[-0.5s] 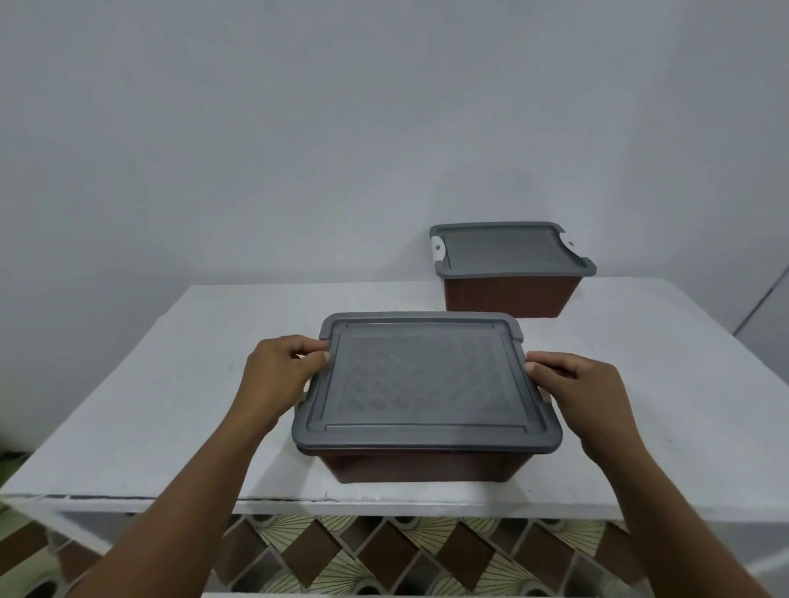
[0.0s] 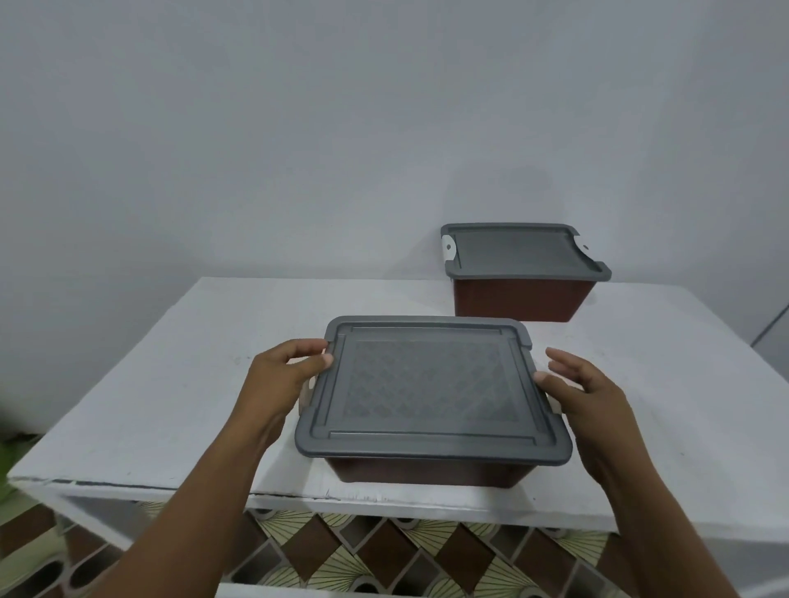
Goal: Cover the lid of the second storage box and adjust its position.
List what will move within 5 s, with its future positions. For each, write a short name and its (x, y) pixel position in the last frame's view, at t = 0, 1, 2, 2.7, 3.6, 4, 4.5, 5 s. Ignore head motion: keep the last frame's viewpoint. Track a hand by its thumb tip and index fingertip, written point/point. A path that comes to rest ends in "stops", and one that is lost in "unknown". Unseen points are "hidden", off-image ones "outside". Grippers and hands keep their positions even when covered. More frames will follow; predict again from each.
left hand: (327, 355)/(327, 342) (328, 354)/(327, 355) (328, 355)/(327, 356) (325, 355)/(340, 374) (339, 345)/(343, 360) (346, 350)/(346, 362) (344, 351)/(348, 366) (335, 334)/(344, 371)
right hand: (542, 371)/(546, 350) (547, 377)/(515, 385) (526, 363)/(517, 382) (523, 364)/(515, 382) (522, 363)/(515, 379) (522, 366)/(514, 380) (524, 362)/(515, 379) (528, 343)/(517, 378)

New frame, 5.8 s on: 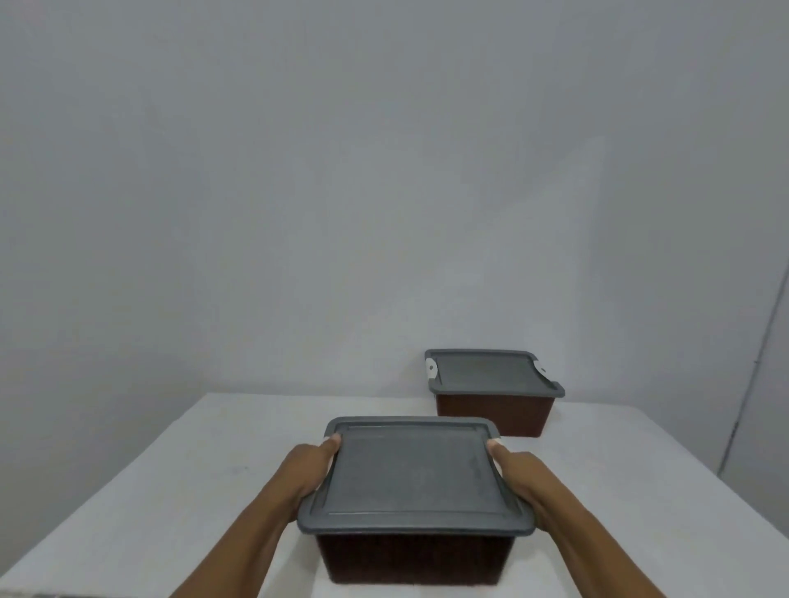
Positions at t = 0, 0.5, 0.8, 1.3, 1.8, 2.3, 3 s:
brown storage box with gray lid: (414, 496) (401, 439) (369, 419) (347, 391) (345, 383) stops
left hand: (336, 431)/(333, 462) (325, 384)/(319, 412) (303, 369)/(298, 396) (299, 349)/(296, 371) (302, 347)/(299, 368) (304, 350)/(302, 371) (306, 362)/(300, 360)
right hand: (494, 440)/(495, 469) (474, 381)/(477, 410) (438, 372)/(441, 397) (406, 360)/(421, 359) (402, 355)/(408, 373) (406, 356)/(410, 369) (400, 361)/(401, 387)

